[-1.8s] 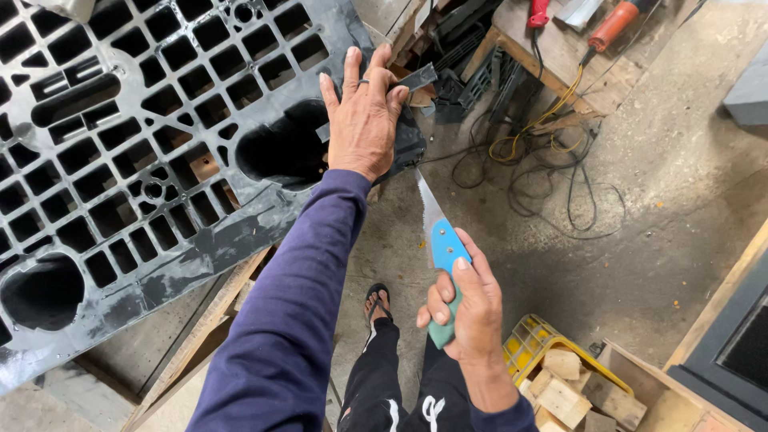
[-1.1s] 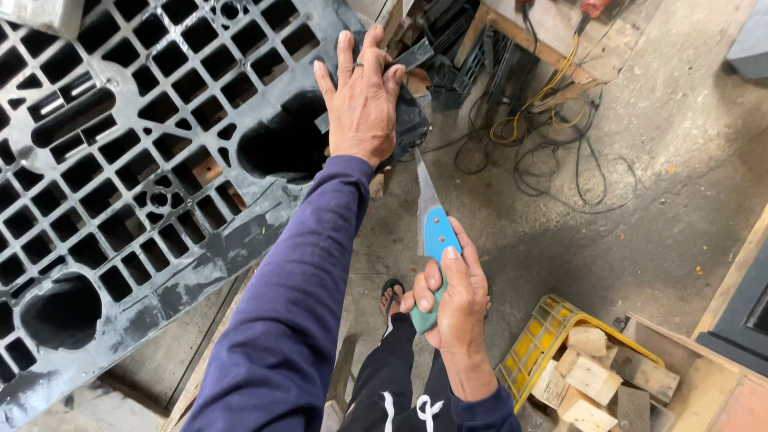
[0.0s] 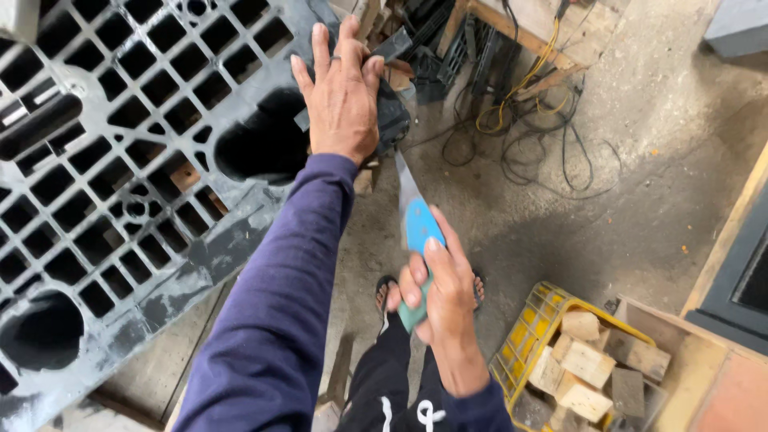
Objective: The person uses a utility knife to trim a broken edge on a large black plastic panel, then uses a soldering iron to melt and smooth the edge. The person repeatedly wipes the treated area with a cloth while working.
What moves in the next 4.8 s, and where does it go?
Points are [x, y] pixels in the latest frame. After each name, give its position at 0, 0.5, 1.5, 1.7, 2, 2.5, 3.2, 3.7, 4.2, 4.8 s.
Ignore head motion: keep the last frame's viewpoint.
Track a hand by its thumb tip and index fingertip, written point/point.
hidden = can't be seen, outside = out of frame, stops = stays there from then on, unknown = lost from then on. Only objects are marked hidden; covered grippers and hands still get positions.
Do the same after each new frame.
small saw knife with blue and green handle: [421, 228] [447, 225] [429, 187] [435, 189] [423, 188] [423, 194] [410, 170] [411, 161] [408, 156] [437, 188]
dark gray plastic strip: [382, 53] [384, 54] [376, 153] [379, 162] [365, 153] [367, 155] [359, 155] [356, 143] [356, 143] [337, 92]
left hand: [378, 68]/[366, 54] [378, 70]/[367, 57] [388, 161]/[367, 138] [394, 160]/[370, 130] [392, 158]/[356, 141] [393, 155]/[362, 139] [381, 157]/[355, 135] [373, 152]/[356, 117] [371, 151]/[351, 110] [341, 94]/[327, 96]
right hand: [435, 245]/[431, 211] [457, 264]/[467, 221] [433, 210]/[440, 181] [437, 210]/[446, 182] [429, 207]/[437, 183] [422, 209]/[433, 184] [409, 187]/[417, 163] [407, 172]/[414, 150] [402, 164]/[412, 144] [437, 207]/[440, 172]

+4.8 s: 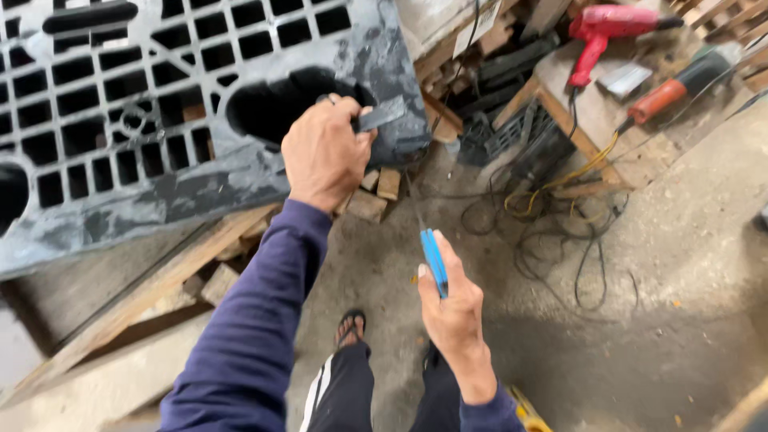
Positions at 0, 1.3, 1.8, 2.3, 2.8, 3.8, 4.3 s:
small saw knife with blue and green handle: [431, 250] [509, 268] [531, 255] [463, 163] [434, 154] stops
dark gray plastic strip: [370, 119] [366, 116] [397, 157] [399, 196] stops
left hand: [373, 122]/[359, 119] [372, 112]/[354, 119] [405, 137]/[356, 112] [399, 206]/[393, 196] [394, 203]/[385, 195] stops
right hand: [424, 269]/[439, 234] [525, 294]/[531, 248] [549, 279]/[548, 239] [457, 191]/[452, 178] [422, 193]/[429, 185] [421, 192]/[432, 185] [416, 195]/[428, 184]

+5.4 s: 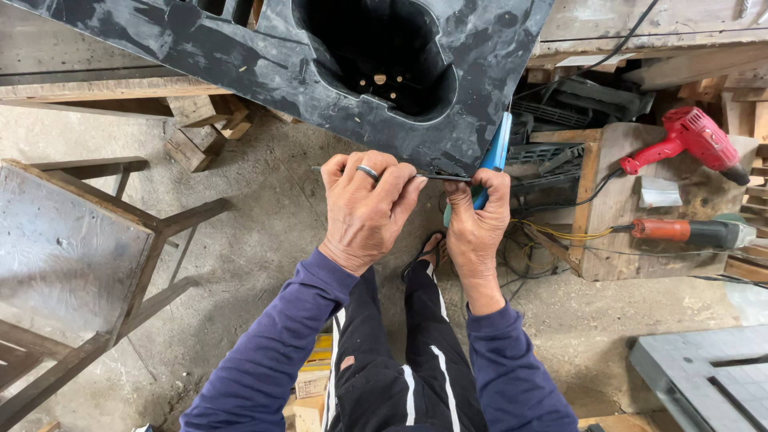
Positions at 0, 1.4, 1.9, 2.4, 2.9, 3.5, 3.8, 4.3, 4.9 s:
small saw knife with blue and green handle: [497, 144] outside outside outside outside outside outside hidden hidden
dark gray plastic strip: [425, 176] outside outside outside outside [387, 161] [392, 168] stops
soldering iron with green and black handle: hidden outside outside outside outside [524, 256] [510, 291] [514, 331] [461, 343]
left hand: [423, 179]/[415, 172] outside outside outside outside [361, 189]/[373, 136] [377, 188]/[381, 155] [373, 200]/[383, 168] [379, 193]/[372, 179]
right hand: [449, 183]/[468, 186] outside outside outside outside [468, 305]/[496, 266] [475, 329]/[506, 286] [482, 368]/[510, 323] [420, 361]/[457, 328]

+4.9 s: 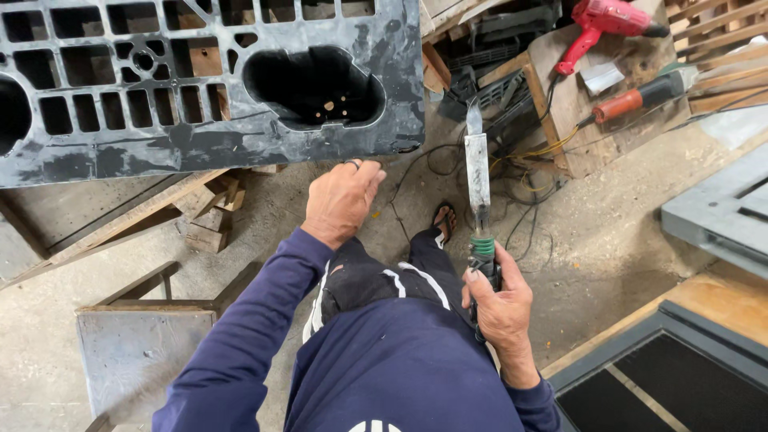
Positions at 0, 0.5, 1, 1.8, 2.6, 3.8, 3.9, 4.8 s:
dark gray plastic strip: [386, 156] [390, 161] [384, 156] [381, 148] [379, 140] [382, 143] [381, 139] [374, 144]
soldering iron with green and black handle: [482, 230] [490, 235] [462, 247] [445, 243] [444, 215] [453, 214] [462, 205] [444, 190]
left hand: [384, 176]/[375, 170] [377, 183]/[377, 161] [380, 168]/[369, 153] [376, 173]/[370, 144] [373, 169]/[366, 140] stops
right hand: [470, 272]/[484, 240] [479, 273]/[490, 238] [459, 279]/[471, 246] [450, 279]/[464, 240] [452, 264]/[465, 225] [467, 260]/[480, 220] [473, 260]/[486, 221] [466, 252]/[480, 209]

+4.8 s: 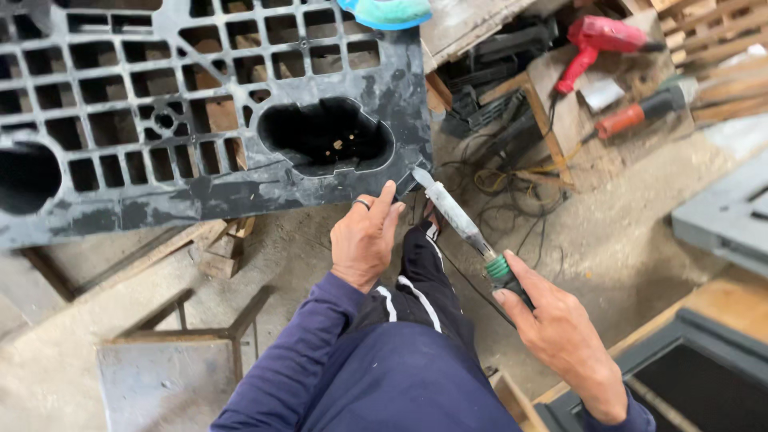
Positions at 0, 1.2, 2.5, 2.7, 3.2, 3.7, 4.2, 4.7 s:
dark gray plastic strip: [402, 186] [396, 148] [397, 146] [398, 149] [396, 151] [397, 150] [396, 151] [393, 157]
soldering iron with green and black handle: [487, 253] [504, 194] [505, 186] [505, 188] [499, 193] [502, 185] [500, 181] [498, 202]
left hand: [401, 206]/[392, 181] [399, 168]/[386, 149] stops
right hand: [500, 294]/[511, 250] [526, 226]/[520, 180] [528, 226]/[526, 183] [526, 225]/[525, 179] [520, 224]/[516, 181] [522, 218]/[522, 175] [520, 215]/[518, 174] [516, 229]/[513, 184]

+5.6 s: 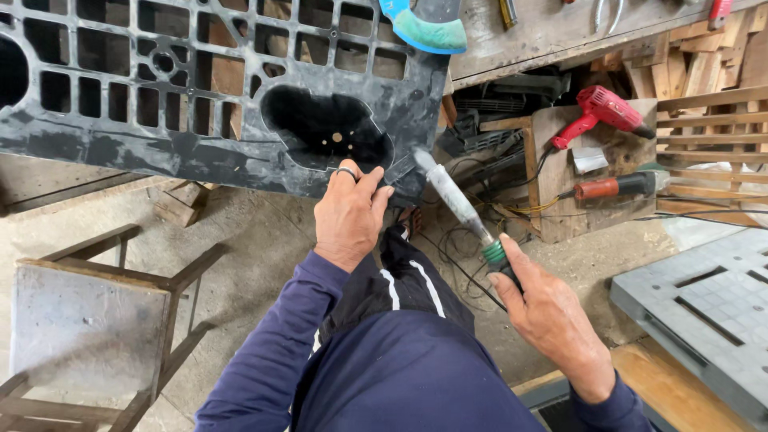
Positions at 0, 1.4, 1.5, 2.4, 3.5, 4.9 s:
dark gray plastic strip: [395, 172] [394, 174] [391, 177] [394, 168] [373, 166] [444, 115]
soldering iron with green and black handle: [486, 240] [483, 246] [476, 257] [489, 222] [455, 253] [517, 138]
left hand: [391, 195]/[381, 176] [391, 193]/[379, 173] [390, 193]/[379, 173] [387, 192]/[378, 172] [364, 182]/[367, 190] [441, 124]/[437, 122]
right hand: [494, 283]/[504, 241] [492, 285]/[500, 243] [488, 289]/[495, 246] [496, 268]/[511, 228] [465, 292]/[477, 249] [534, 161]/[532, 132]

